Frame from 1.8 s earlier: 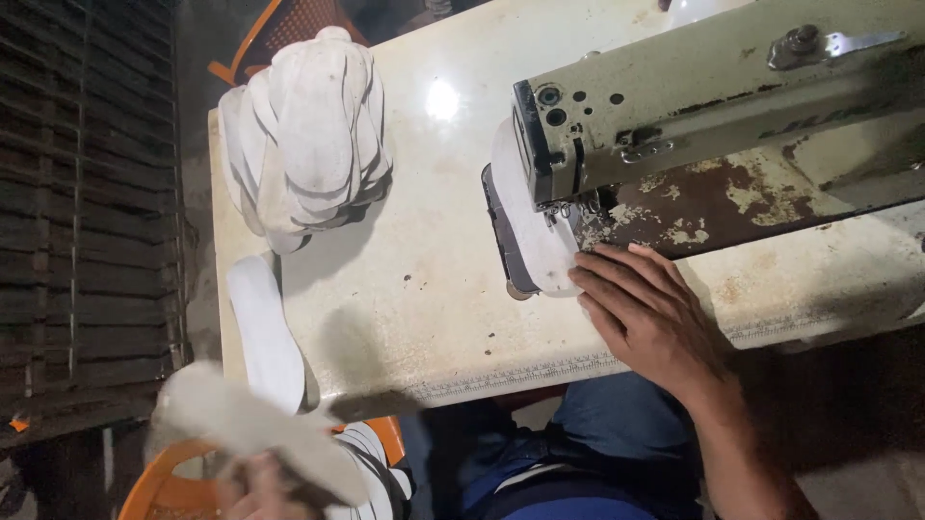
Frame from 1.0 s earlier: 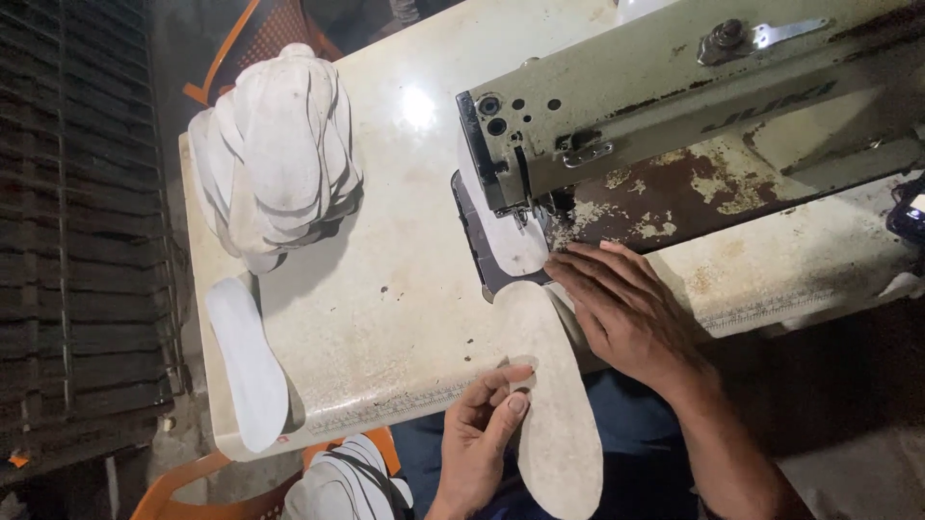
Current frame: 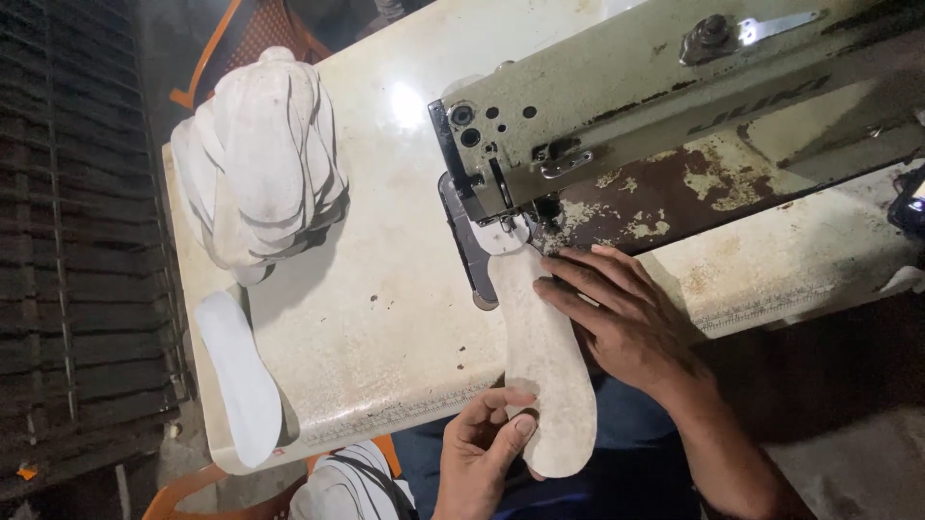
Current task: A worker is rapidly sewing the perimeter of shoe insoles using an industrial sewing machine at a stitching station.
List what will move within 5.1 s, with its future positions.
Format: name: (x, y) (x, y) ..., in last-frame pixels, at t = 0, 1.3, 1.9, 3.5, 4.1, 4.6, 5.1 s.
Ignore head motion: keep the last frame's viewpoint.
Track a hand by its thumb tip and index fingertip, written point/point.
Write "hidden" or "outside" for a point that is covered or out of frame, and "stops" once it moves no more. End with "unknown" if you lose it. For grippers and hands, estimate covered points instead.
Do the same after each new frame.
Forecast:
white insole: (496, 231) (455, 80) (408, 80) hidden (237, 165) stops
beige insole: (543, 361) (536, 325) (531, 319) (473, 280) (468, 262) (472, 250) (480, 248)
left hand: (529, 415)/(534, 402) (411, 130)/(410, 118) (415, 132)/(409, 137) (384, 508)/(371, 518) unknown
right hand: (573, 302)/(538, 284) (583, 306)/(529, 277) (547, 328)/(530, 289) (542, 318)/(517, 307) (538, 307)/(506, 296) (537, 294)/(515, 291) (546, 299)/(522, 281)

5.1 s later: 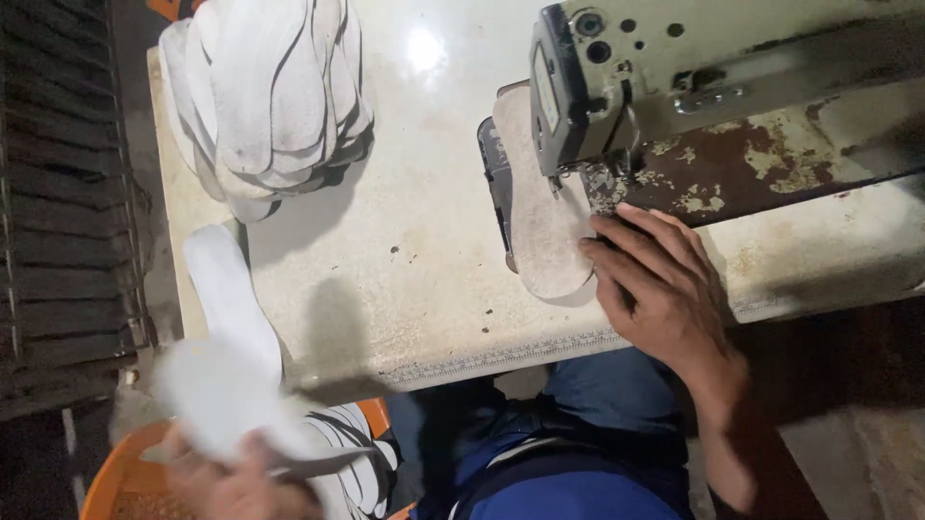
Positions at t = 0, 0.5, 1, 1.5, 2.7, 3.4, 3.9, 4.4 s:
beige insole: (543, 199) (559, 199) (557, 198) (556, 196) (547, 181) (547, 181) (547, 181) hidden
white insole: (246, 412) (525, 370) (566, 375) (580, 348) (587, 330) (587, 314) (588, 288) (583, 275)
left hand: (290, 421)/(210, 415) (509, 383)/(514, 358) (545, 383)/(554, 365) (554, 344)/(561, 325) (582, 394)/(589, 378) (581, 370)/(587, 357) (558, 349)/(563, 333) (459, 150)/(454, 140)
right hand: (604, 264)/(582, 241) (610, 259)/(593, 227) (617, 259)/(596, 222) (623, 268)/(594, 243) (619, 264)/(598, 240) (615, 263)/(599, 237) (615, 266)/(597, 245) (612, 263)/(597, 245)

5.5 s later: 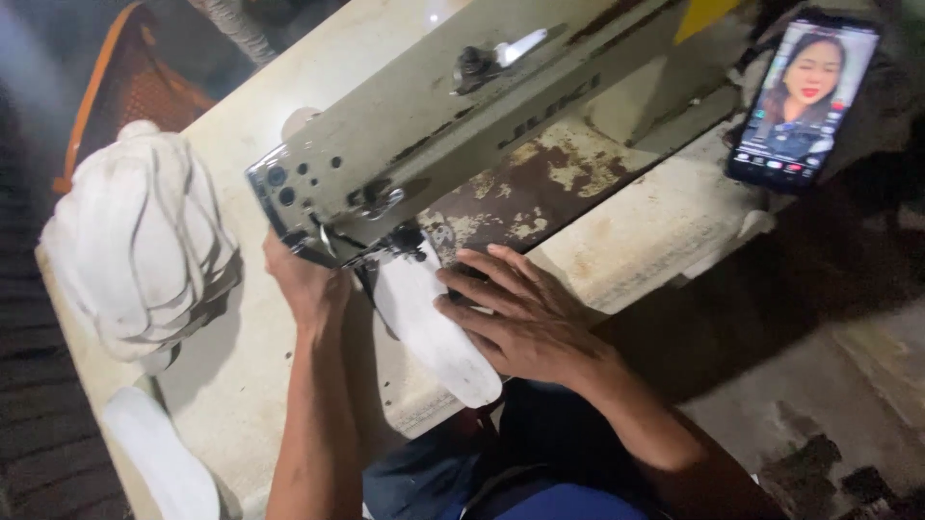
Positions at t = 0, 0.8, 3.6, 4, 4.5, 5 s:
beige insole: (301, 127) (89, 211) (116, 234) stops
white insole: (434, 321) (400, 320) (354, 288) (368, 284) (371, 281) (369, 274)
white insole: hidden hidden outside (428, 408) (475, 434) (459, 403)
left hand: (336, 226)/(323, 224) (78, 267)/(52, 262) outside (413, 429)/(409, 400) (456, 452)/(457, 415) (442, 411)/(442, 375)
right hand: (461, 323)/(433, 309) (456, 329)/(425, 329) (448, 328)/(420, 303) (449, 322)/(428, 298) stops

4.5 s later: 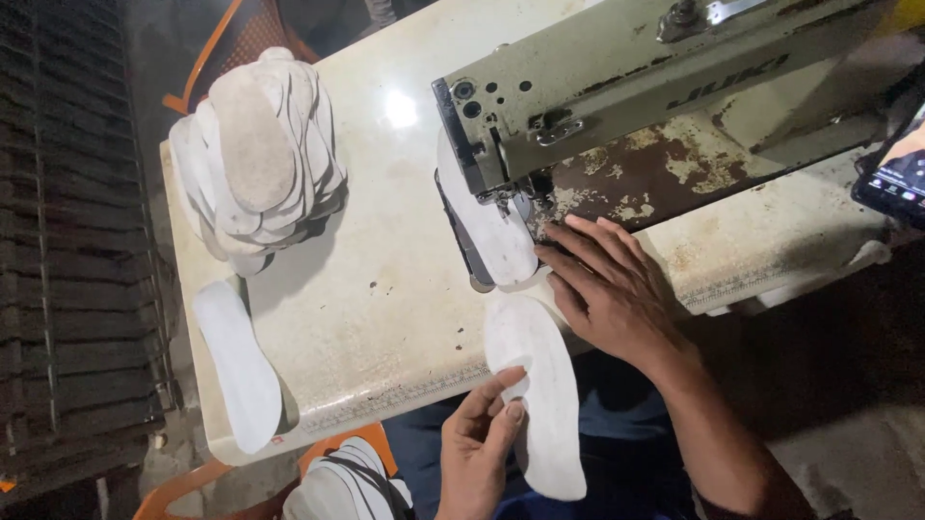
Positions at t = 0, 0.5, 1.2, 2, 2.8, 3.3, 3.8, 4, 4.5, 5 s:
white insole: (539, 393) (538, 356) (541, 350) (540, 340) (536, 337) (537, 335) (536, 327) (537, 327) (533, 313) (538, 300)
left hand: (520, 404)/(522, 373) (517, 361)/(520, 330) (542, 388)/(549, 366) (539, 379)/(547, 362) (534, 378)/(541, 361) (533, 378)/(541, 359) (530, 367)/(538, 349) (532, 367)/(538, 348) (530, 349)/(537, 333) (496, 338)/(497, 315)
right hand: (552, 275)/(536, 249) (560, 276)/(536, 249) (554, 290)/(536, 262) (559, 282)/(538, 258) (565, 281)/(539, 258) (565, 286)/(542, 259) (580, 281)/(541, 257) (579, 280)/(542, 255) (556, 290)/(540, 255) (579, 278)/(539, 261)

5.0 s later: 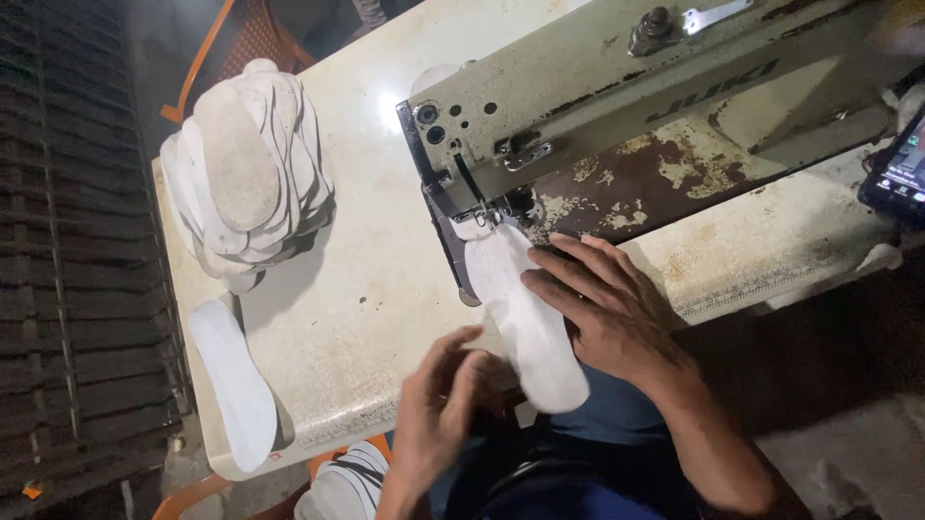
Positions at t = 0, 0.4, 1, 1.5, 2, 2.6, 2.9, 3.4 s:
white insole: (434, 84) (434, 84) (434, 86) (418, 80) (367, 107) (369, 138) (369, 140) (365, 133)
white insole: (526, 318) (520, 304) (514, 304) stops
left hand: (482, 360)/(485, 334) (419, 209)/(418, 192) (419, 145)/(396, 131) (439, 139)/(415, 139) (405, 147)/(364, 140) (397, 156)/(381, 147) stops
right hand: (568, 293)/(525, 278) (559, 298)/(520, 283) (561, 299)/(517, 278) (562, 294)/(520, 273) (560, 296)/(523, 275) (557, 296)/(520, 274) (554, 295)/(520, 273) (551, 302)/(513, 286)

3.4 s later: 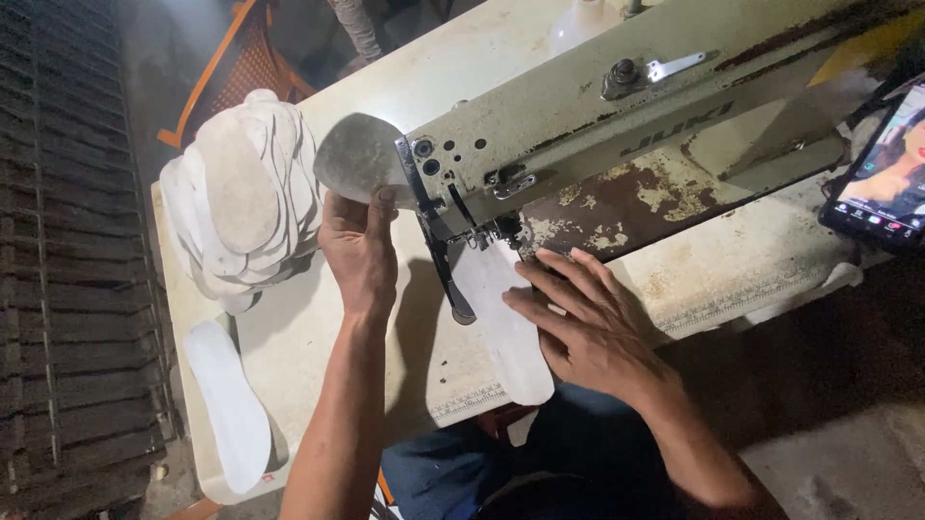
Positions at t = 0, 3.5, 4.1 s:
white insole: (364, 163) (213, 199) (213, 199)
white insole: (503, 315) (476, 268) (474, 267)
left hand: (393, 179)/(380, 178) outside (426, 452)/(409, 421)

